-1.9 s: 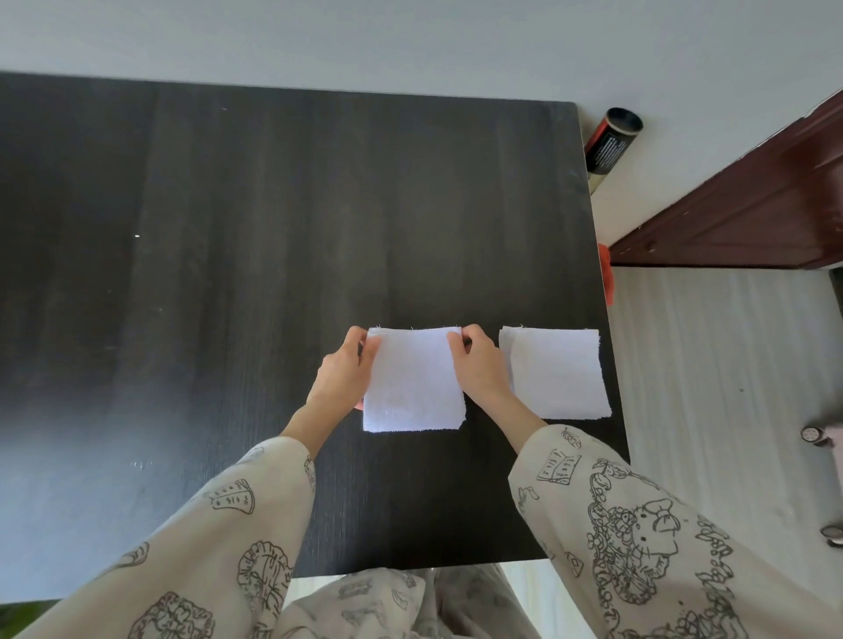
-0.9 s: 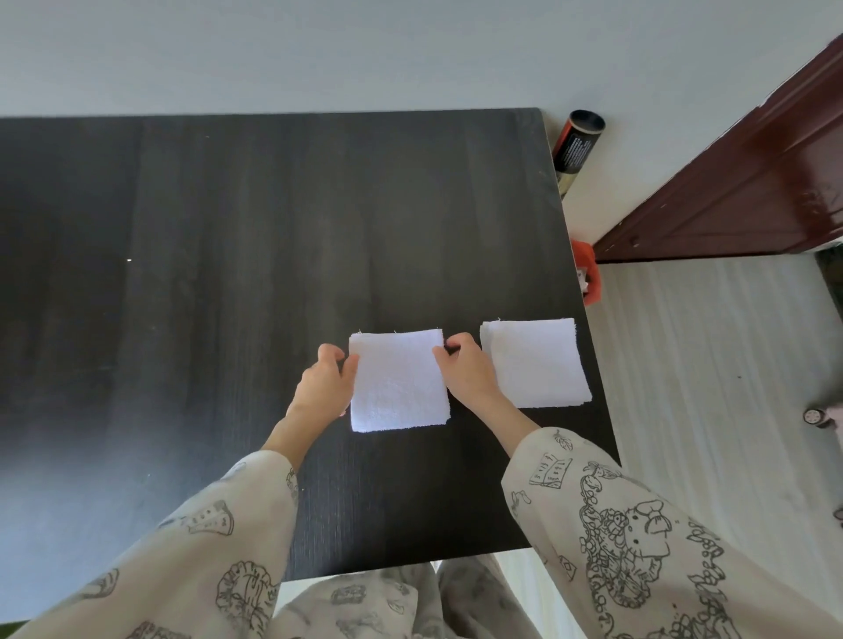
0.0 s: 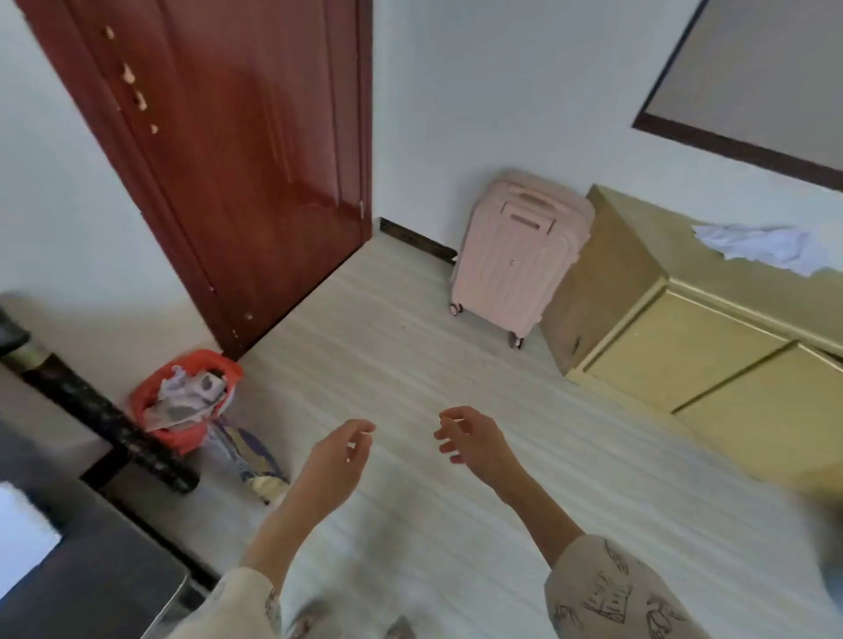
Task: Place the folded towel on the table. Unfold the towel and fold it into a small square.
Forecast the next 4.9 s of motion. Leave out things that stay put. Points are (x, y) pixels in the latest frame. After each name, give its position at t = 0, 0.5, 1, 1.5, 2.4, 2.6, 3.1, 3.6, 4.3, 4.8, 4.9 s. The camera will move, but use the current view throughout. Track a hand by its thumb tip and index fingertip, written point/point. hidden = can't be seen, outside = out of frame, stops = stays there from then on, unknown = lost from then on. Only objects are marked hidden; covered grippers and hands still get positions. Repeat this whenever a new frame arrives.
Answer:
white towel: (748, 241) (748, 241) (748, 241) (748, 241) (754, 242) (767, 229) outside outside outside outside outside
left hand: (366, 435)/(377, 430) (609, 343)/(613, 346) (711, 279)/(710, 287) (742, 261)/(738, 266) (748, 235)/(742, 237) (766, 217)/(762, 222) outside outside outside outside outside
right hand: (444, 421)/(438, 421) (687, 363)/(676, 364) (779, 297)/(768, 300) (793, 269)/(783, 275) (760, 287)/(778, 274) (764, 282)/(776, 276) outside outside outside outside outside

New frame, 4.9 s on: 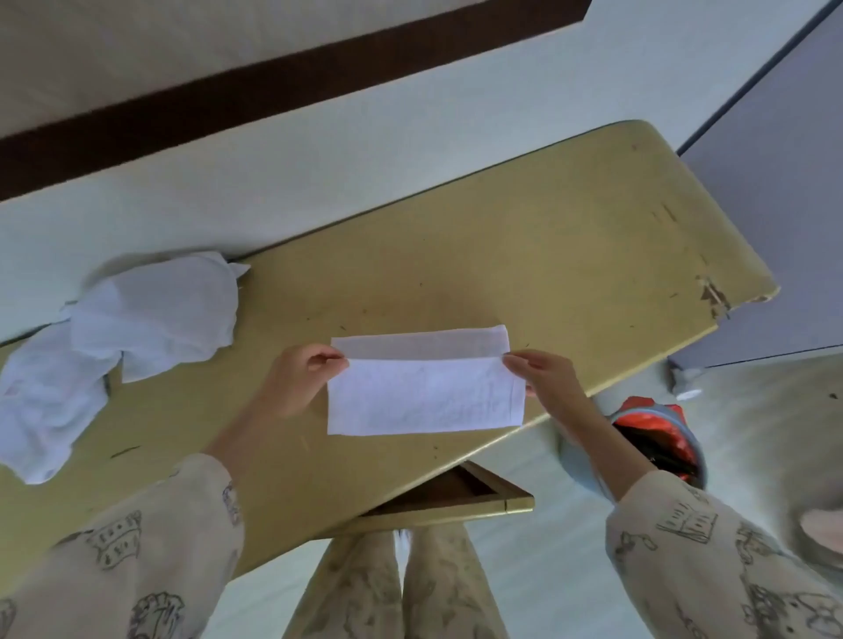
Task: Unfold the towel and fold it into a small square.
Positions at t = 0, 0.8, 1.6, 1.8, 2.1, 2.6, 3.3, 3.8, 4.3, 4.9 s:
white towel: (424, 385) (422, 376) (420, 375) (421, 375) (419, 372) (419, 372) (419, 371) (422, 371) (421, 371) (464, 359)
left hand: (345, 362)/(347, 359) (346, 339)/(345, 341) (344, 332)/(332, 340) (340, 327)/(326, 336) (381, 359)/(382, 346) (408, 371)/(402, 336) (353, 364)/(325, 378) (330, 356)/(331, 374) (335, 355)/(332, 368) (444, 324)/(438, 330)
right hand: (504, 362)/(498, 359) (493, 324)/(496, 337) (493, 318)/(499, 333) (497, 316)/(506, 323) (432, 354)/(438, 333) (433, 370)/(446, 334) (433, 369)/(446, 332) (434, 369)/(447, 331) (434, 369)/(446, 329) (500, 353)/(485, 347)

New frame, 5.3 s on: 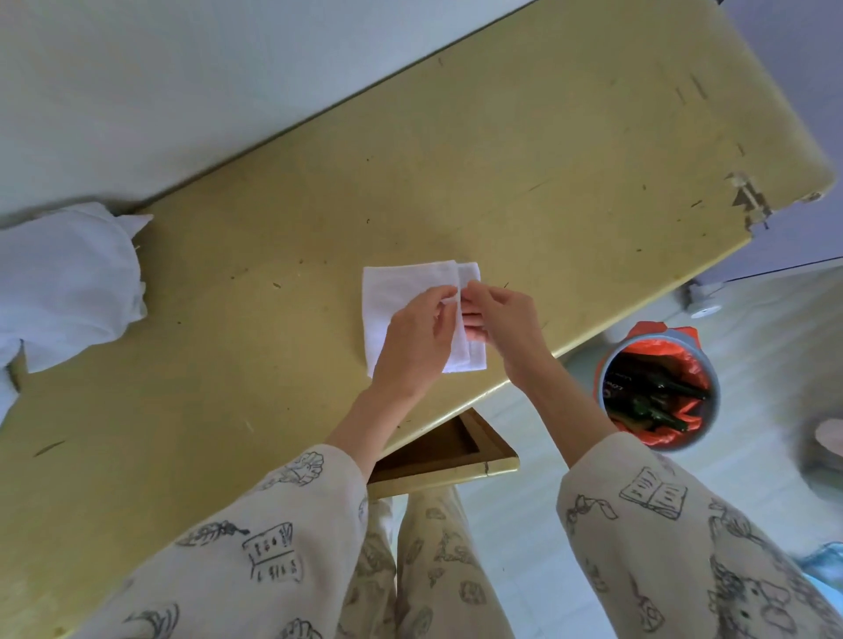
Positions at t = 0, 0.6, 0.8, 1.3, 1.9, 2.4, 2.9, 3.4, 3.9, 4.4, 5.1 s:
white towel: (419, 310) (430, 315) (431, 316) (431, 320) (432, 321) (420, 321) (420, 322) (416, 322) (425, 321) (429, 321) (420, 345)
left hand: (448, 298)/(455, 284) (427, 352)/(418, 305) (434, 355)/(427, 305) (435, 379)/(431, 309) (438, 375)/(437, 307) (391, 364)/(370, 303) (386, 368)/(373, 310) (393, 374)/(361, 306) (407, 321)/(399, 277) (414, 321)/(400, 270) (386, 333)/(384, 302)
right hand: (468, 290)/(451, 305) (474, 293)/(474, 299) (471, 292)/(477, 301) (478, 307)/(486, 310) (481, 295)/(489, 279) (442, 310)/(460, 272) (442, 307)/(462, 268) (441, 309)/(462, 268) (441, 311)/(460, 271) (444, 313)/(461, 271) (434, 345)/(449, 306)

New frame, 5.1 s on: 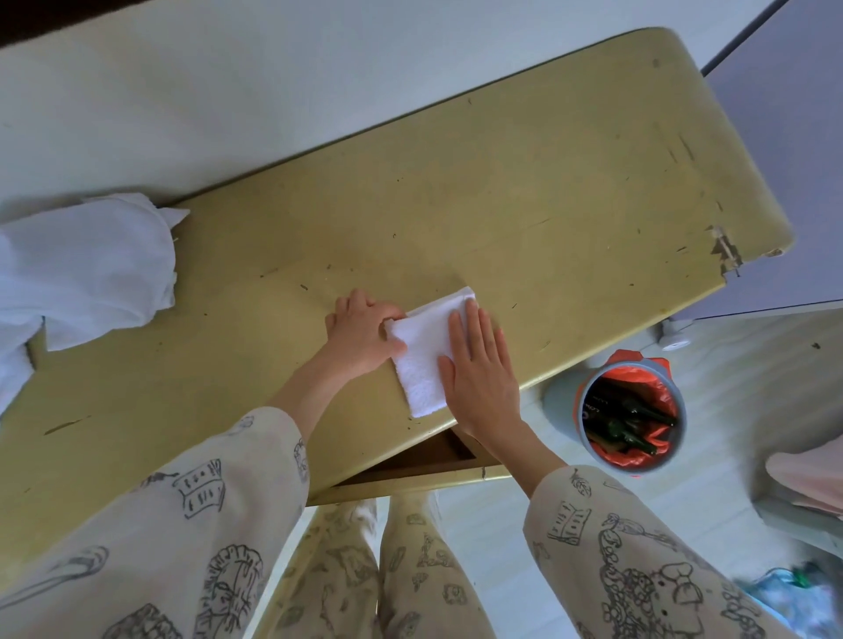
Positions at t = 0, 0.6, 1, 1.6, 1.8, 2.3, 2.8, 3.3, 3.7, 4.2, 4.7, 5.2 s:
white towel: (435, 353) (434, 351) (433, 350) (441, 340) (435, 341) (437, 344) (428, 409) (413, 428) outside hidden hidden hidden
left hand: (404, 340)/(402, 311) (410, 343)/(402, 318) (406, 310)/(382, 326) (420, 339)/(422, 308) (429, 352)/(421, 308) (423, 350)/(415, 311) (402, 431)/(408, 381) (355, 428)/(360, 392) outside outside unknown
right hand: (448, 354)/(461, 320) (448, 353)/(463, 315) (448, 354)/(461, 318) (501, 322)/(499, 299) (453, 337)/(463, 300) (468, 331)/(487, 299) (455, 401)/(479, 397) (426, 402)/(432, 403) outside/(193, 629) unknown

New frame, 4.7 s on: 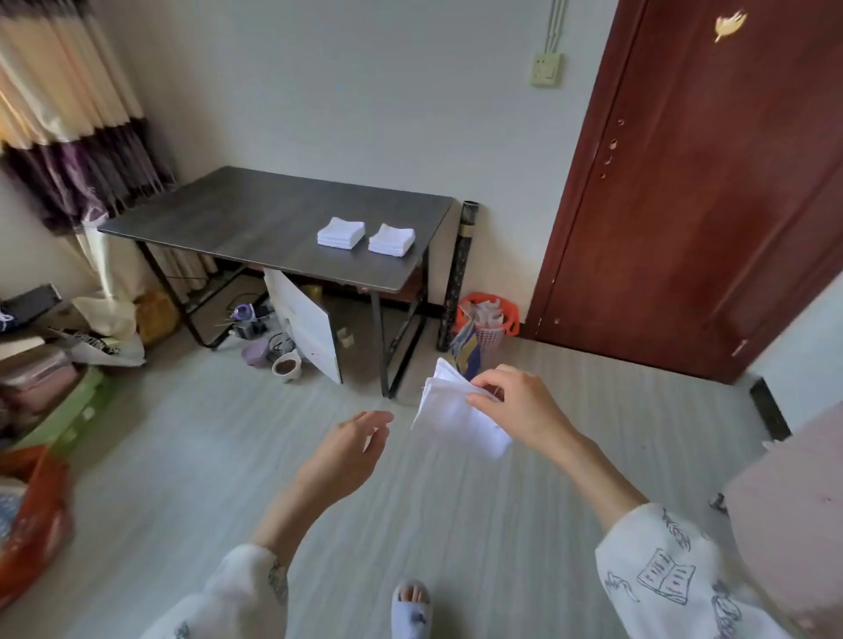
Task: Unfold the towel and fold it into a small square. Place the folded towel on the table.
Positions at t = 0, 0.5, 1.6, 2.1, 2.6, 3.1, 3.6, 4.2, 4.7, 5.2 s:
white towel: (458, 412) (352, 266) (325, 194) (331, 215) (338, 223) (338, 225) (335, 222) (335, 222) hidden hidden
left hand: (384, 423)/(393, 413) (342, 263)/(331, 259) (325, 186)/(328, 193) (329, 205)/(330, 213) (335, 212)/(336, 220) (335, 213)/(338, 220) (330, 211)/(330, 215) (368, 210)/(376, 215) (480, 314)/(492, 323) (763, 510)/(779, 529)
right hand: (469, 393)/(470, 397) (356, 262)/(355, 263) (337, 194)/(339, 201) (349, 213)/(350, 219) (357, 221)/(360, 225) (358, 222)/(362, 227) (360, 220)/(367, 225) (390, 231)/(390, 235) (486, 359)/(487, 363) (830, 620)/(824, 619)

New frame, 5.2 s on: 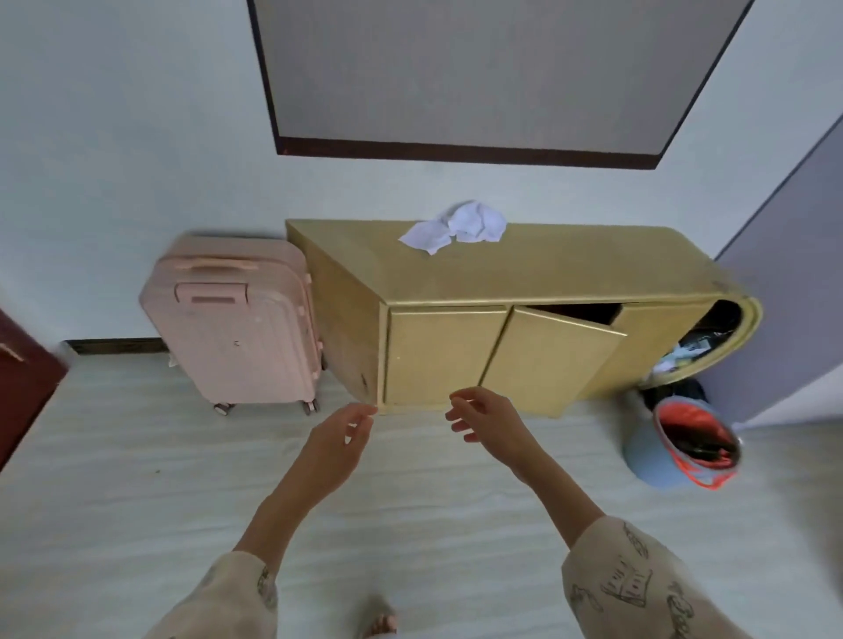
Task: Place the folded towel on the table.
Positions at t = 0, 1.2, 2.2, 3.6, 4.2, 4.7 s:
white towel: (427, 236) (427, 236) (485, 227) (559, 266) (552, 275) (551, 274)
left hand: (370, 415)/(378, 406) (437, 254)/(443, 250) (492, 190)/(490, 193) (535, 265)/(532, 269) (519, 251)/(517, 255) (517, 252)/(518, 254)
right hand: (455, 399)/(448, 400) (482, 256)/(483, 251) (494, 211)/(493, 214) (602, 264)/(595, 270) (581, 253)/(578, 260) (578, 255)/(580, 261)

